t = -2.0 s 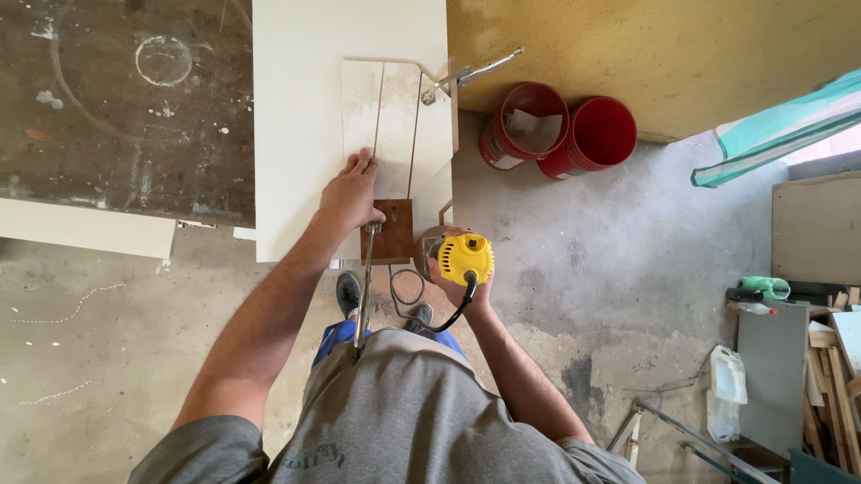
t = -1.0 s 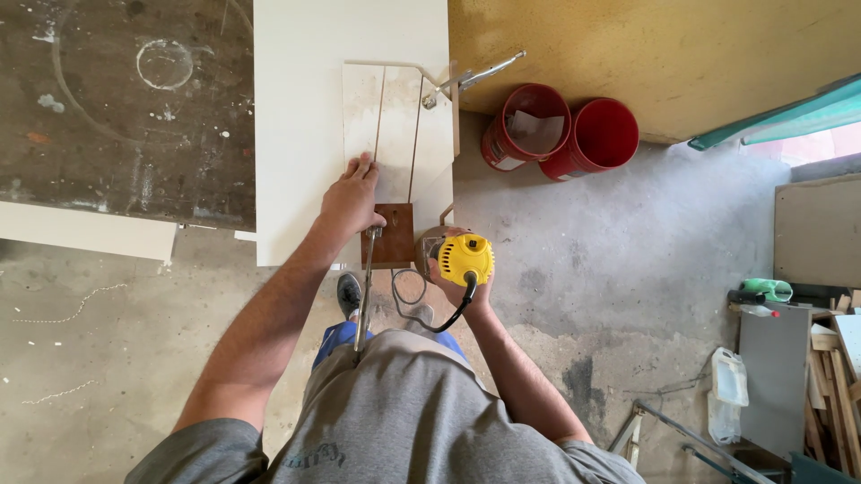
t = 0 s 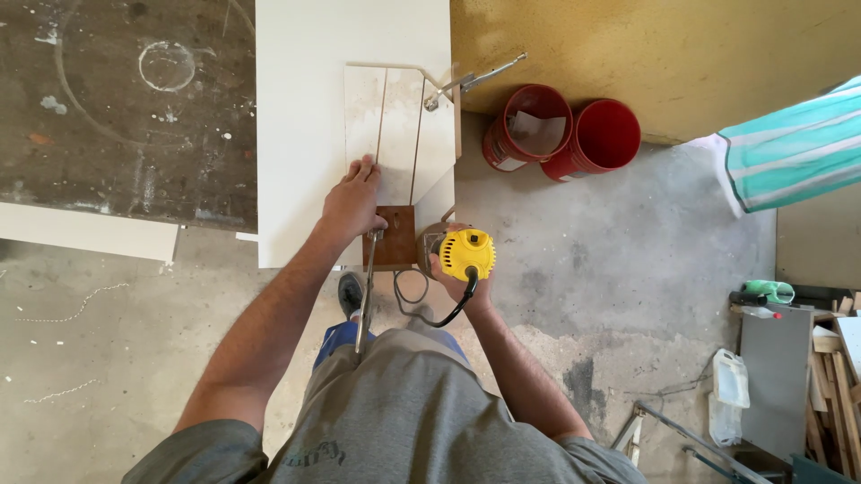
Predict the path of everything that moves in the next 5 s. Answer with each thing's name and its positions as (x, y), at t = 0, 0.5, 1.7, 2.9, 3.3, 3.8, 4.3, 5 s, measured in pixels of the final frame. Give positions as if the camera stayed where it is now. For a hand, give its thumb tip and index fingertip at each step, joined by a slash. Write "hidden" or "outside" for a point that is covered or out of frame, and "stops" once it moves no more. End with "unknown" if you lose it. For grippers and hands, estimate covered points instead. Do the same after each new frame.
yellow corded trim router: (460, 253) (460, 249) (459, 232) (460, 221) (459, 218) (459, 213) stops
right hand: (430, 256)/(452, 232) (430, 254)/(450, 230) (429, 241)/(450, 212) (416, 224)/(452, 208) (414, 219)/(455, 201) (421, 218)/(463, 190) (419, 216)/(460, 194) (423, 213)/(468, 188)

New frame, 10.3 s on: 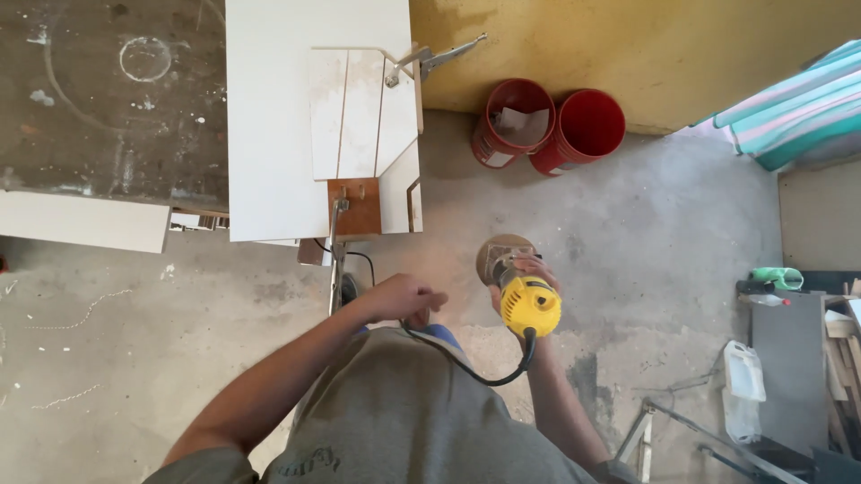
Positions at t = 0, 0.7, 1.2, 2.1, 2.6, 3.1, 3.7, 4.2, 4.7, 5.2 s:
yellow corded trim router: (521, 290) (432, 327) (403, 351) (386, 361) (409, 341) (426, 337) (439, 320) (446, 255) (419, 239) (422, 235)
left hand: (449, 300)/(436, 316) (434, 339)/(431, 295) (401, 372)/(413, 329) (376, 386)/(388, 345) (405, 358)/(407, 318) (426, 366)/(426, 324) (449, 295)/(450, 313) (341, 160)/(339, 145) (352, 139)/(347, 124) (354, 139)/(348, 119)
right hand: (492, 288)/(517, 272) (484, 323)/(473, 328) (416, 352)/(425, 350) (391, 392)/(406, 380) (438, 343)/(425, 371) (456, 331)/(454, 363) (440, 310)/(453, 292) (402, 259)/(429, 238) (390, 249)/(411, 220) (392, 239)/(413, 217)

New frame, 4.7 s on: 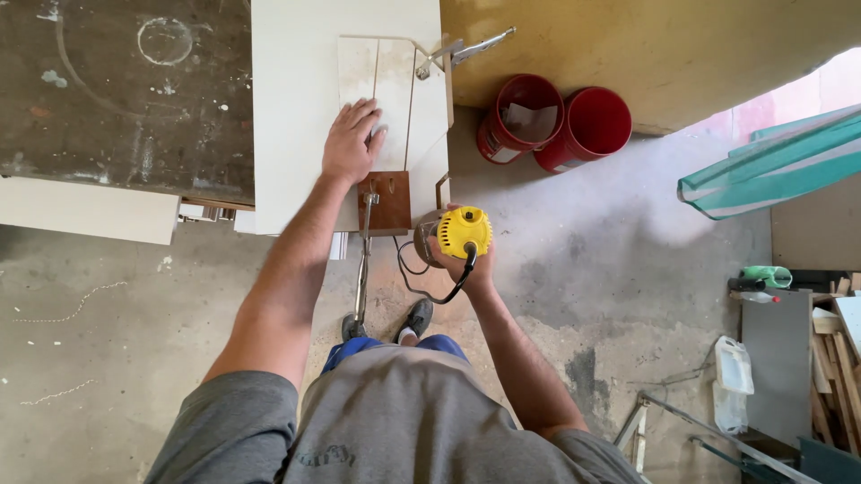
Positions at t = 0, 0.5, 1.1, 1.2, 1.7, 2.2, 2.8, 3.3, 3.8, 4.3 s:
yellow corded trim router: (457, 233) (457, 229) (457, 222) (456, 220) (457, 212) (457, 204) (459, 196) (459, 186) (460, 176) (459, 172)
right hand: (427, 242)/(450, 213) (427, 232)/(449, 210) (432, 231)/(451, 208) (430, 226)/(449, 201) (415, 212)/(450, 201) (416, 204)/(453, 188) (420, 200)/(457, 182) (415, 190)/(456, 172) (418, 182)/(457, 160) (422, 173)/(459, 156)

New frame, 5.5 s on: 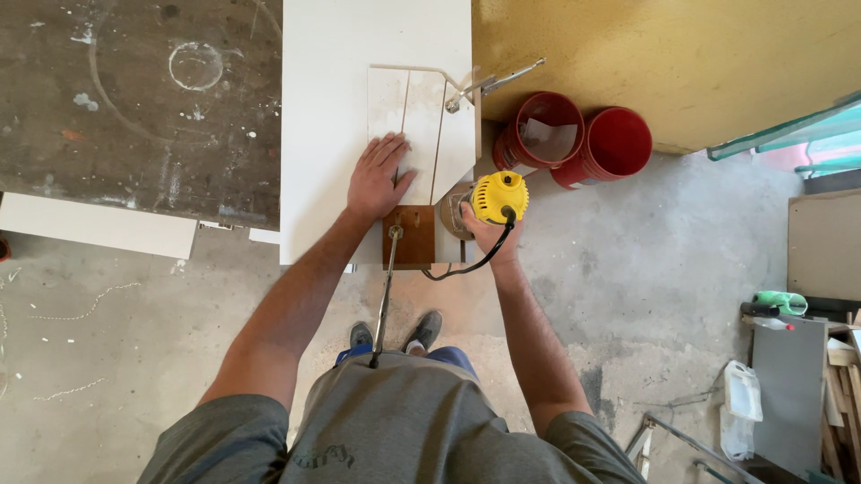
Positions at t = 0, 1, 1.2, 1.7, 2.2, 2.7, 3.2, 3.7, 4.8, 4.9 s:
yellow corded trim router: (490, 202) (551, 216) (566, 280) (537, 365) (507, 374) (497, 378) (495, 399) (495, 398) (497, 358) (499, 355)
left hand: (415, 171)/(407, 145) (416, 172)/(408, 145) (414, 171)/(407, 145) (537, 325)/(558, 354) (517, 383)/(513, 357) (505, 398)/(501, 362) (489, 426)/(505, 377) (488, 426)/(502, 385) (519, 375)/(501, 343) (522, 363)/(503, 343)
right hand: (454, 203)/(487, 188) (512, 210)/(538, 206) (529, 270)/(560, 258) (534, 356)/(541, 343) (546, 376)/(542, 378) (520, 385)/(528, 383) (510, 420)/(528, 408) (507, 422)/(524, 408) (531, 363)/(519, 371) (517, 369)/(536, 357)

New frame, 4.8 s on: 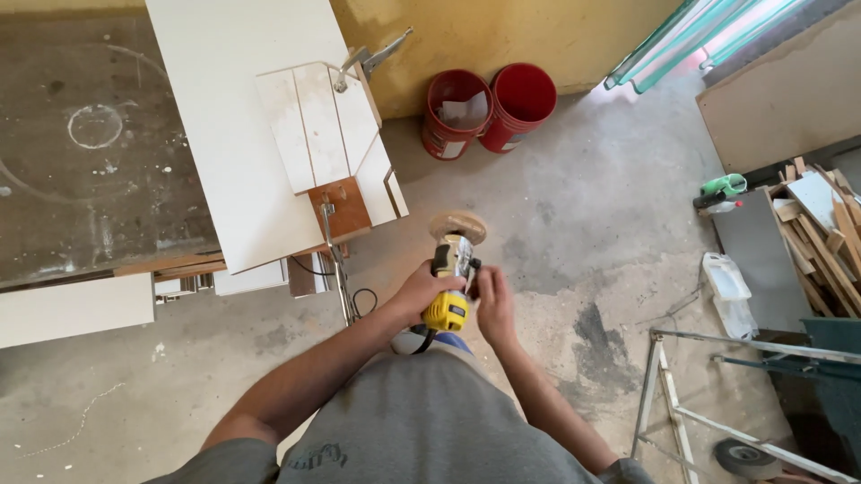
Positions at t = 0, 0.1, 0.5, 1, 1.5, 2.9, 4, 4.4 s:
yellow corded trim router: (451, 278) (449, 273) (446, 280) (427, 241) (407, 218) (397, 189) (400, 169) (403, 162)
left hand: (470, 280)/(452, 267) (466, 267)/(453, 265) (448, 266)/(459, 273) (333, 162)/(330, 160) (315, 161)/(298, 143) (315, 164)/(298, 142) stops
right hand: (481, 271)/(475, 283) (469, 278)/(476, 256) (432, 301)/(440, 251) (407, 264)/(415, 226) (380, 237)/(391, 208) (378, 204)/(384, 179) (371, 189)/(386, 154) (377, 183)/(388, 151)

